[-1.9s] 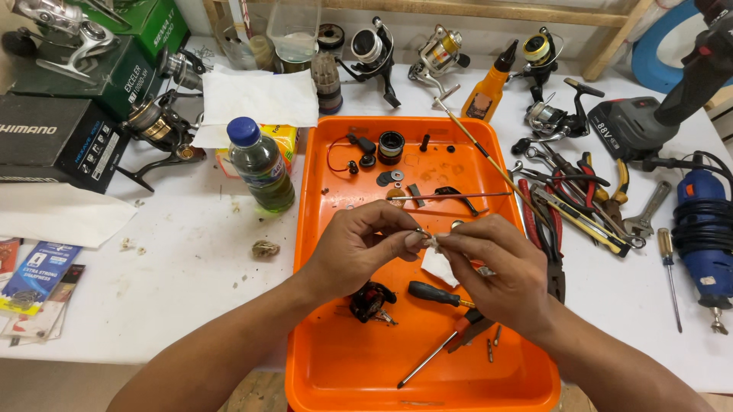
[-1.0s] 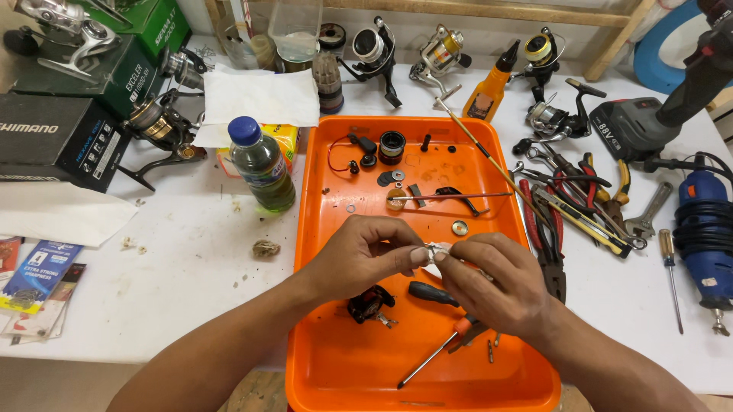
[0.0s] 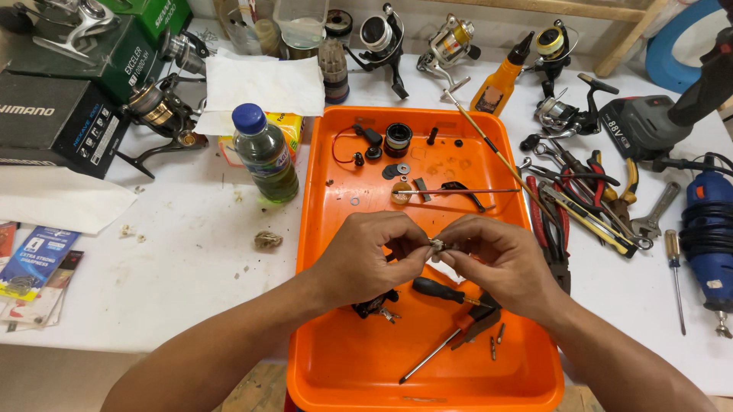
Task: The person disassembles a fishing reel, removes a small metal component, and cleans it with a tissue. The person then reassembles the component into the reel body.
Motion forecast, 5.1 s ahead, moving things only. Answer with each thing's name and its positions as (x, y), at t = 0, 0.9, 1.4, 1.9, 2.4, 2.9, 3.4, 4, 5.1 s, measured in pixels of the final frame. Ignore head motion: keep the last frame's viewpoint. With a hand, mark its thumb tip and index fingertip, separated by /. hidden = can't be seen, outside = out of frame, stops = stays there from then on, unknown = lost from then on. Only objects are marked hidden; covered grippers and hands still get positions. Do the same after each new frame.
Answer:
left hand: (425, 251)/(427, 249) (428, 244)/(426, 250) (422, 241)/(422, 242) (425, 248)/(425, 246) (417, 239)/(415, 244) (425, 253)/(411, 261) (430, 254)/(416, 263) (436, 256)/(429, 240) (434, 247)/(429, 226)
right hand: (442, 256)/(436, 240) (440, 261)/(441, 249) (450, 244)/(448, 235) (441, 259)/(442, 247) (441, 250)/(443, 239) (442, 261)/(434, 251) (438, 263)/(441, 255) (441, 261)/(448, 256) (444, 246)/(439, 250)

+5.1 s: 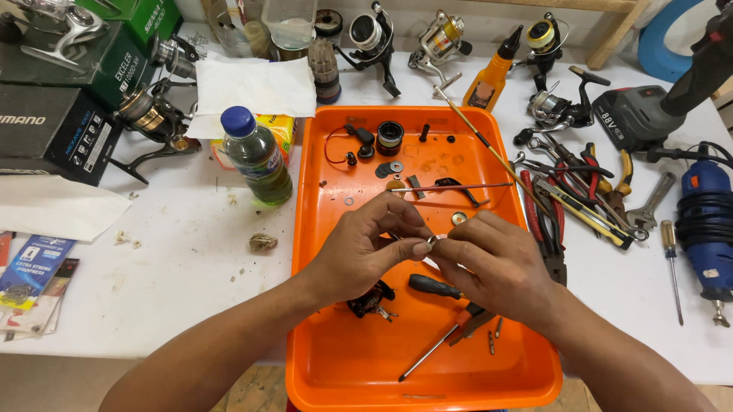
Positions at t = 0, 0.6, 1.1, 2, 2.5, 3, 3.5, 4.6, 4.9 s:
small soiled tissue wad: hidden (459, 220) (448, 240) (440, 239) (444, 259) hidden hidden (438, 273) (444, 250)
left hand: (426, 243)/(421, 223) (423, 240)/(425, 212) (420, 235)/(421, 207) (428, 248)/(423, 214) (431, 260)/(423, 228) (430, 265)/(425, 234) (432, 265)/(434, 230) (414, 243)/(411, 199) (419, 242)/(416, 195)
right hand: (436, 242)/(431, 247) (464, 224)/(466, 216) (454, 238)/(451, 226) (437, 240)/(436, 231) (431, 255)/(441, 247) (436, 265)/(442, 257) (445, 257)/(441, 266) (435, 271)/(435, 266) (449, 251)/(450, 240)

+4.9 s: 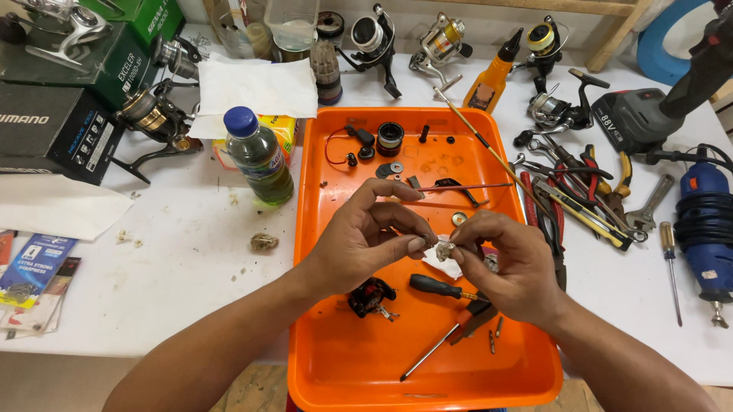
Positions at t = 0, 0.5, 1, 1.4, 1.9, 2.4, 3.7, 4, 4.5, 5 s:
small soiled tissue wad: (444, 250) (436, 260) (437, 253) (435, 247) (400, 342) stops
left hand: (420, 242)/(418, 195) (425, 252)/(425, 207) (422, 246)/(428, 211) (417, 232)/(417, 194) (419, 238)/(420, 200) (420, 245)/(425, 201) (424, 248)/(428, 248) (424, 247)/(426, 249) (421, 246)/(425, 247) (404, 219)/(407, 226)
right hand: (450, 251)/(451, 240) (437, 262)/(441, 254) (435, 261)/(434, 249) (438, 251)/(438, 240) (426, 307)/(426, 298) (425, 252)/(429, 237) (431, 251)/(434, 241) (431, 250)/(435, 241) (430, 246)/(434, 230) (432, 244)/(433, 232)

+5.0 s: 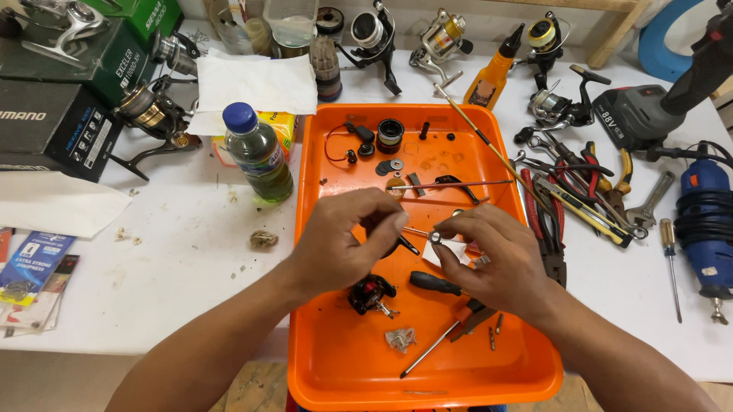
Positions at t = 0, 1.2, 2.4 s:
small metal bearing ring: (435, 237) hidden (365, 192)
left hand: (406, 215)/(408, 223) (368, 216)/(344, 222) (387, 255)/(378, 252)
right hand: (433, 241)/(434, 228) (382, 191)/(402, 191) (456, 215)/(450, 207)

